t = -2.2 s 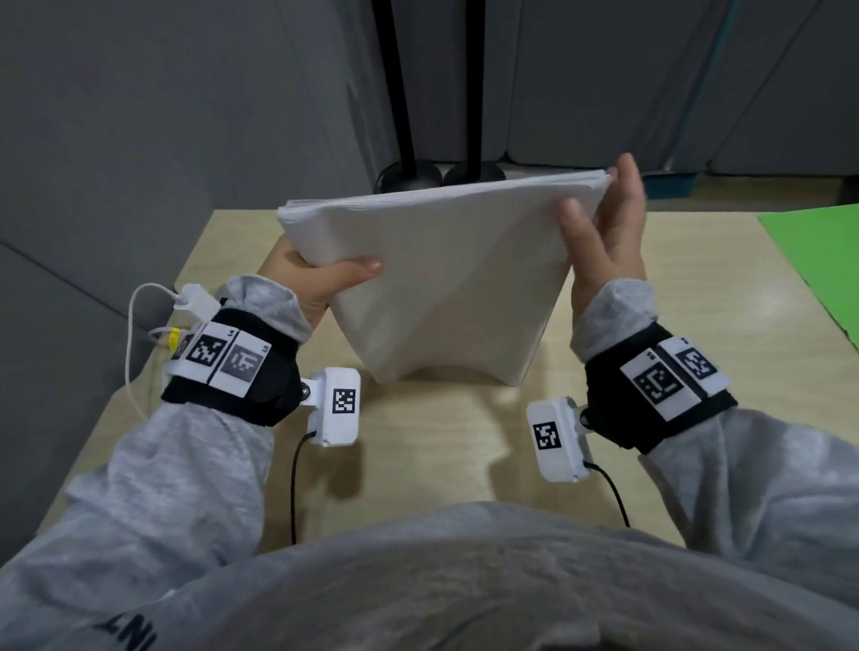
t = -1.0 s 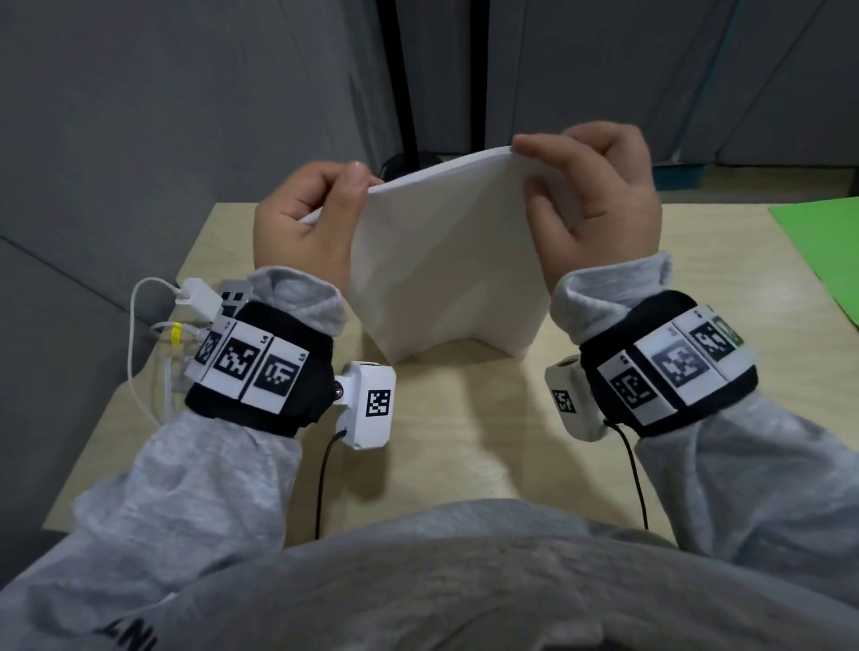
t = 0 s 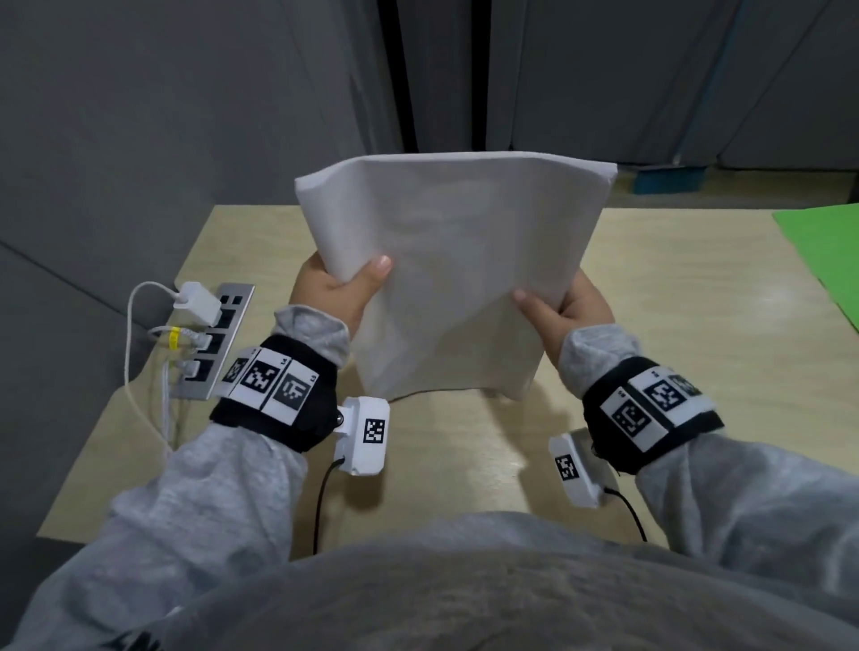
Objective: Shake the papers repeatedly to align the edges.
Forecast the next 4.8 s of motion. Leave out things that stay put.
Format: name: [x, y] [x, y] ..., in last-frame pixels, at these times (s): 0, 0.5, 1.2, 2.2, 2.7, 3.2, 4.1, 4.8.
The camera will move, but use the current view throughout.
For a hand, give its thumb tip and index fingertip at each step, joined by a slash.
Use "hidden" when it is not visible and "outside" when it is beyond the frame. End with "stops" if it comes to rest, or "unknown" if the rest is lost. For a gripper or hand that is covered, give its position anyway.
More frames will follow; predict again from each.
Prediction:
stack of white papers: [454, 268] [518, 236] [509, 208] [446, 359] [452, 374] [447, 356] [438, 298] [434, 259]
second stack of white papers: hidden [392, 254] [393, 288] hidden hidden hidden hidden hidden
left hand: [390, 253]/[370, 258] [394, 293]/[381, 287] [390, 351]/[363, 323] [385, 339]/[366, 354] [407, 368]/[374, 357] [400, 364]/[379, 362] [363, 260]/[361, 242] [304, 264]/[277, 260]
right hand: [514, 290]/[523, 258] [588, 234]/[586, 212] [586, 210]/[579, 204] [504, 311]/[527, 308] unknown

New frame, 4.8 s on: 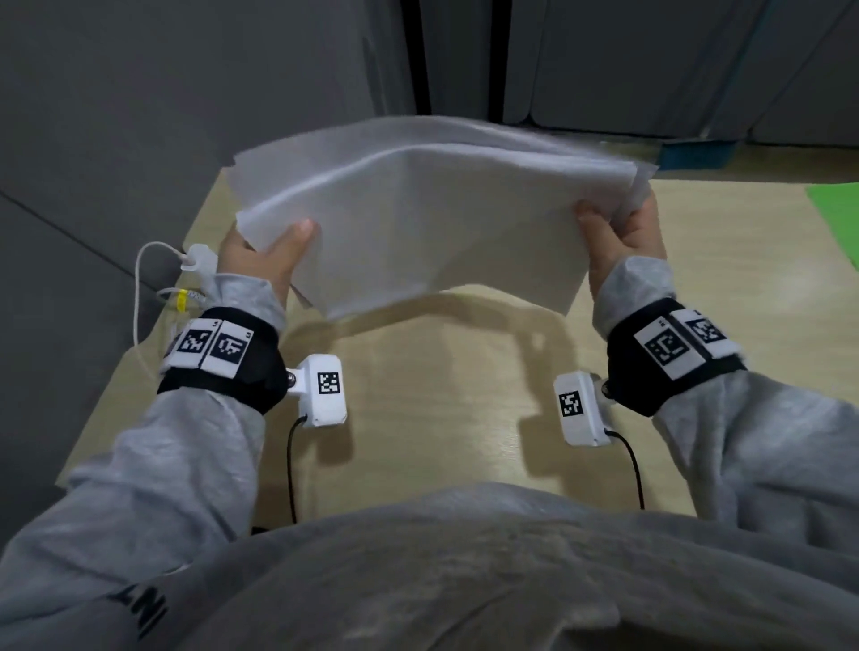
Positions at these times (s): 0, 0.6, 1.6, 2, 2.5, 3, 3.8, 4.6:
stack of white papers: [446, 221] [440, 294] [452, 308] [456, 292] [473, 289] [472, 267] [449, 256] [439, 228]
left hand: [311, 224]/[284, 220] [335, 287]/[310, 274] [336, 272]/[320, 288] [338, 276]/[306, 288] [391, 264]/[383, 195] [411, 259]/[378, 246] [355, 257]/[310, 250] [373, 257]/[336, 246]
right hand: [579, 213]/[598, 182] [530, 283]/[555, 242] [538, 268]/[566, 251] [556, 263]/[568, 243] [554, 193]/[533, 154] [509, 162]/[505, 160] [528, 228]/[607, 173] [510, 217]/[586, 141]

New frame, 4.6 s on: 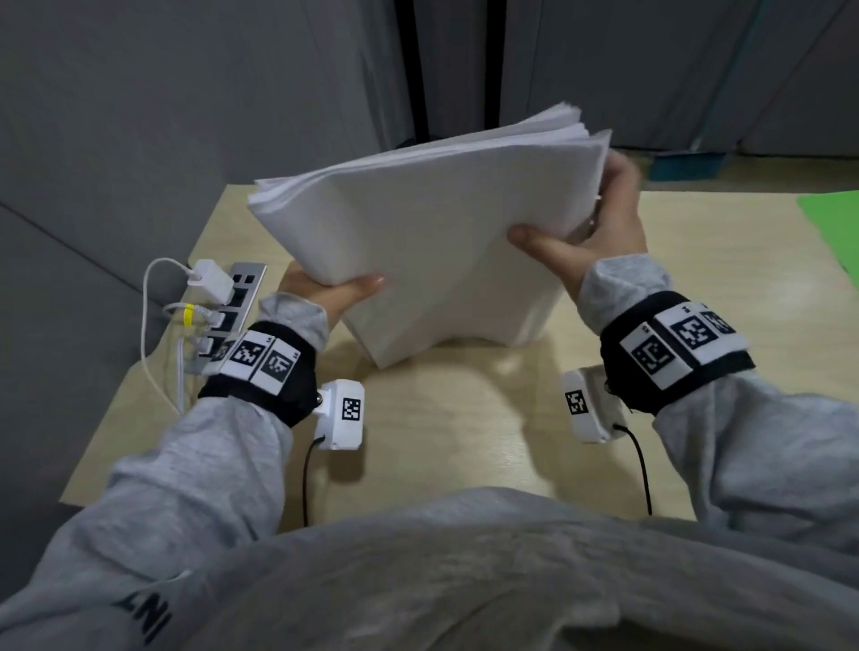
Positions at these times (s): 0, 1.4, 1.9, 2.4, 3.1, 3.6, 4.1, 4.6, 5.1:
stack of white papers: [443, 242] [452, 245] [440, 235] [425, 233] [421, 233] [431, 260] [420, 267] [435, 216] [449, 262]
left hand: [379, 271]/[342, 260] [380, 262]/[350, 217] [355, 218]/[336, 230] [353, 223]/[336, 218] [352, 221]/[327, 223] [380, 224]/[359, 129] [294, 232]/[286, 220] [309, 233]/[300, 229] [337, 283]/[313, 277]
right hand: [512, 230]/[583, 158] [552, 201]/[589, 160] [548, 223]/[564, 229] [564, 200]/[567, 194] [489, 234]/[518, 192] [490, 224]/[472, 201] [530, 227]/[616, 162] [545, 207]/[581, 182] [547, 254]/[563, 238]

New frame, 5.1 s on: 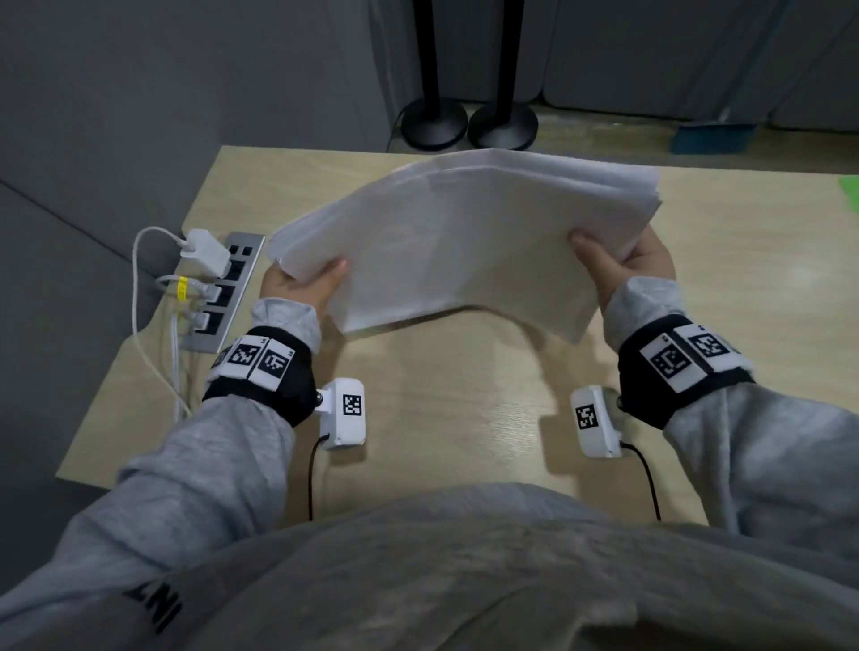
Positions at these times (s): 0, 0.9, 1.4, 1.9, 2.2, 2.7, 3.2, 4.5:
stack of white papers: [463, 242] [463, 265] [465, 257] [467, 275] [464, 270] [471, 307] [462, 234] [471, 217]
left hand: [340, 261]/[314, 253] [352, 263]/[317, 281] [350, 282]/[308, 295] [377, 290]/[333, 318] [376, 286]/[308, 313] [351, 290]/[362, 287] [347, 235]/[333, 239] [389, 185]/[376, 181]
right hand: [573, 237]/[590, 219] [557, 268]/[586, 254] [561, 269]/[591, 263] [554, 288]/[594, 292] [555, 291]/[591, 288] [575, 290]/[566, 274] [574, 264]/[618, 234] [596, 158]/[636, 103]

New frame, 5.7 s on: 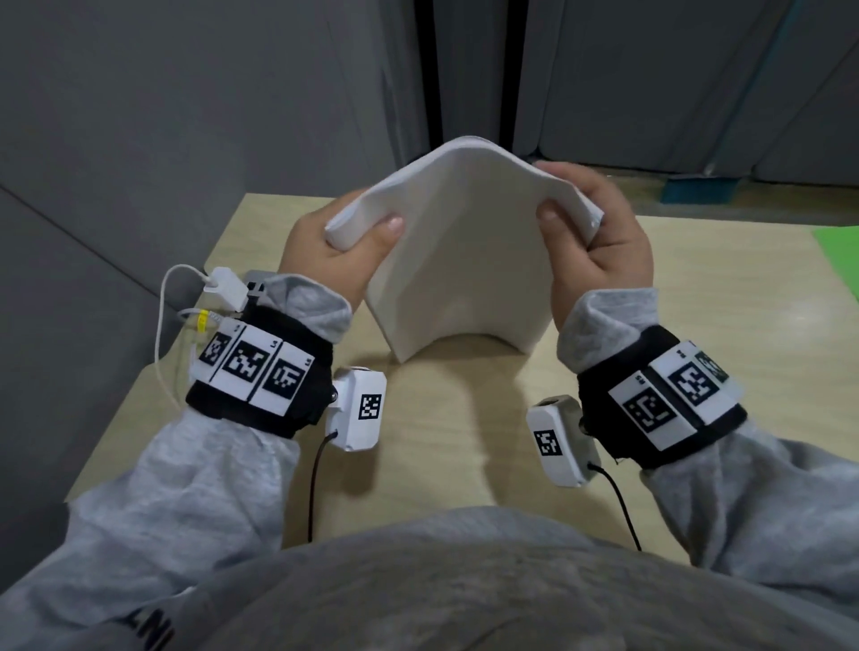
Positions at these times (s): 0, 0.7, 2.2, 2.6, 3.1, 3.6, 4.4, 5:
stack of white papers: [467, 244] [467, 254] [461, 258] [457, 257] [454, 267] [460, 253] [481, 202] [482, 245]
left hand: [400, 214]/[398, 189] [411, 272]/[386, 271] [415, 282]/[389, 254] [407, 277]/[376, 247] [394, 268]/[377, 250] [412, 274]/[379, 246] [402, 244]/[370, 229] [436, 259]/[412, 256]
right hand: [543, 206]/[542, 172] [524, 278]/[543, 253] [533, 208]/[631, 127] [494, 300]/[553, 225] [497, 292]/[553, 226] [527, 276]/[537, 253] [548, 243]/[578, 217] [540, 261]/[562, 228]

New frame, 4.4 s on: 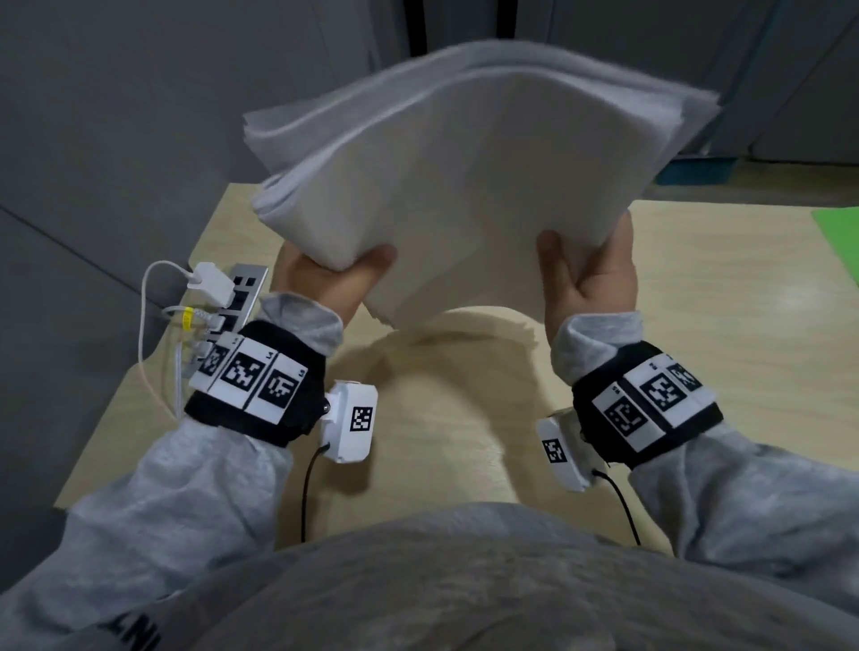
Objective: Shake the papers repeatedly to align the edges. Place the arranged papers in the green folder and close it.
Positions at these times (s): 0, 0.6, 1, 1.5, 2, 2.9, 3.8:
stack of white papers: [470, 191] [471, 237] [470, 221] [467, 244] [464, 244] [565, 277] [655, 304]
green folder: [842, 236] [842, 236] [842, 236] [842, 236] [842, 236] [842, 236] outside
left hand: [388, 237]/[354, 222] [423, 253]/[399, 250] [407, 249]/[391, 250] [391, 227]/[385, 243] [416, 270]/[394, 266] [505, 290]/[492, 279] [609, 308]/[594, 302]
right hand: [541, 233]/[572, 205] [533, 252]/[556, 217] [536, 234]/[552, 210] [538, 228]/[558, 193] [519, 249]/[531, 223] [664, 318]/[657, 335] [793, 362]/[801, 350]

